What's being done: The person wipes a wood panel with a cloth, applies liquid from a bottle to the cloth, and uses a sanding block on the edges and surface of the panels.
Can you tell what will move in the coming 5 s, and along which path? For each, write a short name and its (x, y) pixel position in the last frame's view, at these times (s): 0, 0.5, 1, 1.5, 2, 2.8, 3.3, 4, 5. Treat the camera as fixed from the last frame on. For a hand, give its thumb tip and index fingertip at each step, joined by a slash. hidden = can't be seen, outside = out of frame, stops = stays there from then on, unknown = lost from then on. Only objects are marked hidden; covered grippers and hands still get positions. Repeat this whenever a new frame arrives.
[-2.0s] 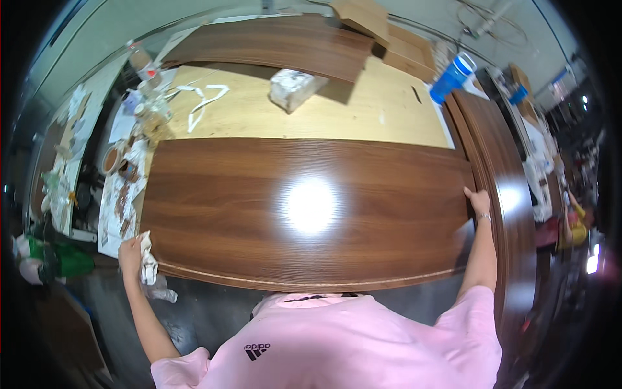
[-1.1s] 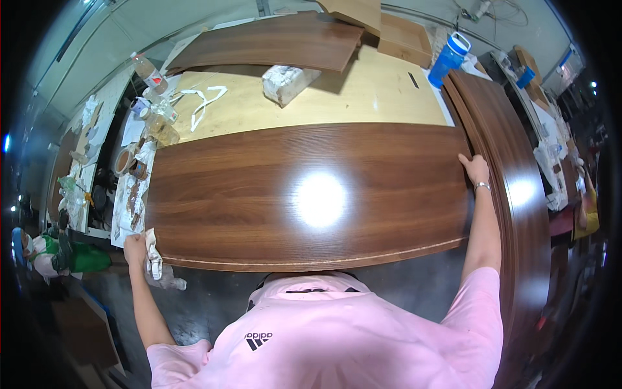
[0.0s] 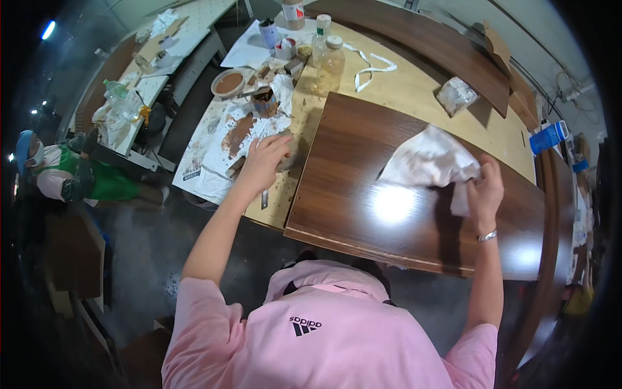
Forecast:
stained white cloth: (432, 163) (444, 148) (441, 148) (439, 149) (431, 148) (344, 173) (339, 191) (333, 186) (370, 141)
gray sanding block: (289, 154) (289, 174) (318, 97) (314, 120) (242, 208) (464, 154) (356, 96) (472, 139) (517, 168)
left hand: (274, 164)/(283, 154) (270, 185)/(276, 163) (315, 106)/(315, 88) (311, 134)/(311, 114) (246, 229)/(246, 206) (350, 208)/(367, 181) (351, 236)/(365, 218) (338, 212)/(359, 202) (400, 174)/(408, 149)
right hand: (475, 178)/(479, 163) (443, 188)/(445, 173) (441, 189)/(442, 174) (439, 189)/(440, 177) (421, 182)/(428, 177) (454, 170)/(473, 152) (350, 106)/(361, 99) (464, 143)/(473, 142) (520, 181)/(523, 174)

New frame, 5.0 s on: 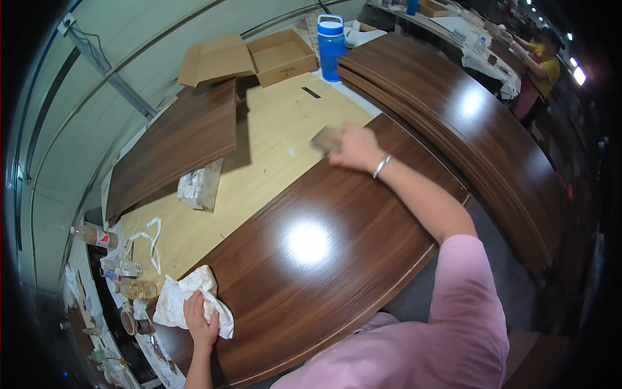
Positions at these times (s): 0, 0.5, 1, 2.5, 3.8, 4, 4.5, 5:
dark wood panel: (311, 251) (311, 251) (311, 251) (311, 251) (302, 290) (301, 291) (296, 276) (316, 250)
gray sanding block: (327, 140) (381, 106) (435, 149) (468, 186) (375, 233) stops
left hand: (215, 315)/(202, 296) (214, 313)/(199, 295) (212, 311)/(198, 293) (204, 303)/(193, 287) (178, 348)/(185, 345) (179, 347)/(186, 347) (169, 342)/(161, 340) (215, 309)/(200, 292)
right hand: (334, 157)/(334, 140) (376, 117)/(386, 104) (428, 158)/(437, 143) (457, 191)/(461, 167) (436, 145)/(437, 154) (438, 147)/(440, 155) (430, 155)/(431, 162) (376, 185)/(379, 158)

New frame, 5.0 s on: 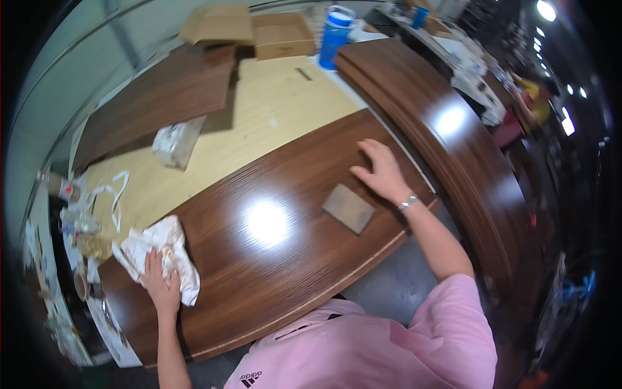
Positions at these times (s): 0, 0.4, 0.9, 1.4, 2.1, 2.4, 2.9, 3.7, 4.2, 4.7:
stained white cloth: (160, 256) (160, 256) (157, 259) (156, 259) (156, 256) (154, 256) (153, 252) (156, 248) (178, 245) (178, 245)
gray sanding block: (348, 208) (348, 208) (348, 208) (348, 208) (376, 155) (391, 128) (407, 223) (356, 284) (184, 362) (139, 363)
stack of dark wood panels: (447, 136) (457, 139) (452, 135) (448, 132) (462, 152) stops
left hand: (173, 275)/(159, 254) (171, 275)/(155, 253) (169, 278)/(153, 256) (167, 279)/(151, 256) (163, 272)/(148, 253) (161, 272)/(146, 252) (158, 266)/(144, 248) (162, 261)/(149, 244) (143, 337)/(129, 320) (162, 374)/(135, 348)
right hand: (356, 169)/(363, 144) (408, 135)/(409, 103) unknown

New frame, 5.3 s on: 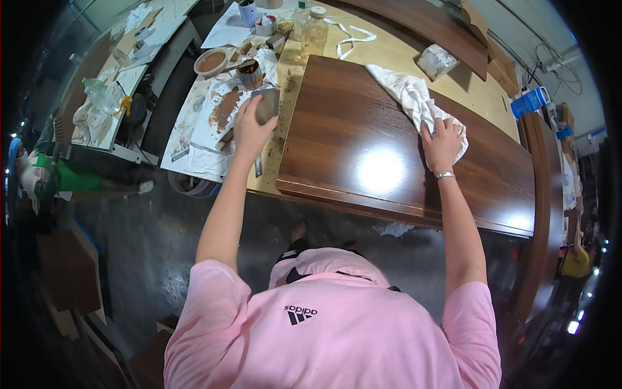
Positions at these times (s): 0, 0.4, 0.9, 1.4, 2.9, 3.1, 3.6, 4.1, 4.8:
stained white cloth: (420, 107) (435, 112) (435, 111) (436, 112) (429, 111) (428, 112) (428, 111) (431, 111) (433, 114)
gray sanding block: (266, 105) (278, 110) (278, 110) (284, 106) (244, 186) (275, 178) (283, 88) (291, 83) (291, 83)
small brown-stained sponge block: (225, 139) (225, 139) (225, 139) (225, 139) (225, 139) (225, 139) (225, 139) (228, 135) (283, 110)
left hand: (274, 118)/(260, 97) (308, 185)/(295, 145) (304, 195)/(297, 152) (285, 123)/(281, 106) (254, 192)/(228, 175) (282, 193)/(261, 167) (281, 101)/(264, 82) (229, 144)/(225, 137) (286, 121)/(285, 107)
right hand: (424, 126)/(435, 126) (432, 130)/(440, 123) (432, 130)/(441, 121) (433, 132)/(442, 125) (422, 128)/(431, 119) (421, 132)/(431, 122) (425, 136)/(434, 124) (430, 138)/(437, 127) (433, 140)/(441, 130)

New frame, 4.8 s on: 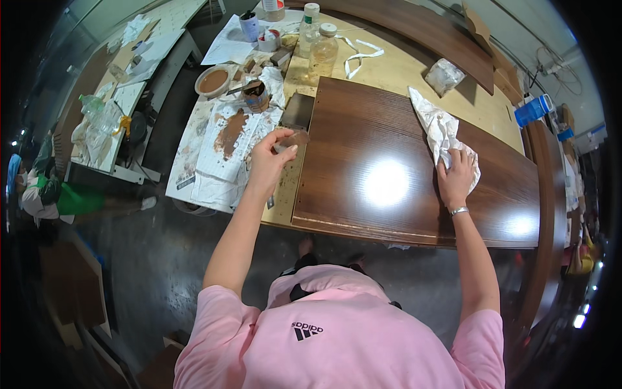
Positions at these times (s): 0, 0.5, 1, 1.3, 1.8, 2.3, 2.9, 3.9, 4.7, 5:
small brown-stained sponge block: (293, 140) (302, 148) (314, 77) (282, 180) (274, 184) (227, 129) (217, 134) (306, 109) (288, 170) (300, 117)
left hand: (295, 149)/(293, 134) (301, 158)/(301, 144) (312, 84)/(315, 76) (279, 184)/(289, 167) (270, 192)/(283, 184) (229, 136)/(230, 131) (219, 139)/(220, 132) (297, 121)/(309, 106) (278, 179)/(291, 164) (296, 125)/(304, 110)

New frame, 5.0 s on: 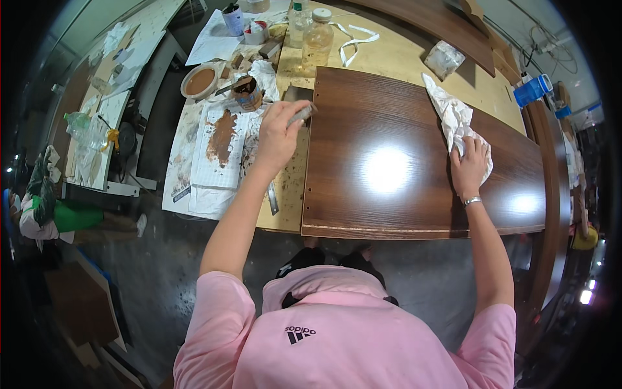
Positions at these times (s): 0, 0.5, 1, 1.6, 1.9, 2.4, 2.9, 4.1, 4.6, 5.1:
stained white cloth: (457, 123) (458, 123) (428, 141) (432, 157) (397, 147) (307, 88) (293, 123) (236, 210) (421, 197) (301, 159)
small brown-stained sponge block: (303, 114) (300, 216) (331, 219) (487, 193) (478, 186) (473, 181) (468, 180) (466, 182) (471, 180) (474, 157)
left hand: (298, 122)/(306, 105) (288, 229)/(299, 213) (316, 228)/(319, 213) (432, 165)/(435, 134) (412, 193)/(433, 167) (313, 77)/(299, 79) (301, 110)/(287, 116) (215, 222)/(214, 215) (405, 239)/(416, 204) (292, 178)/(291, 157)
right hand: (457, 150)/(464, 139) (457, 146)/(465, 136) (426, 169)/(432, 149) (485, 191)/(483, 193) (472, 186)/(474, 185) (466, 185)/(469, 185) (462, 185)/(465, 184) (462, 185)/(465, 184) (465, 183)/(467, 184) (467, 164)/(469, 163)

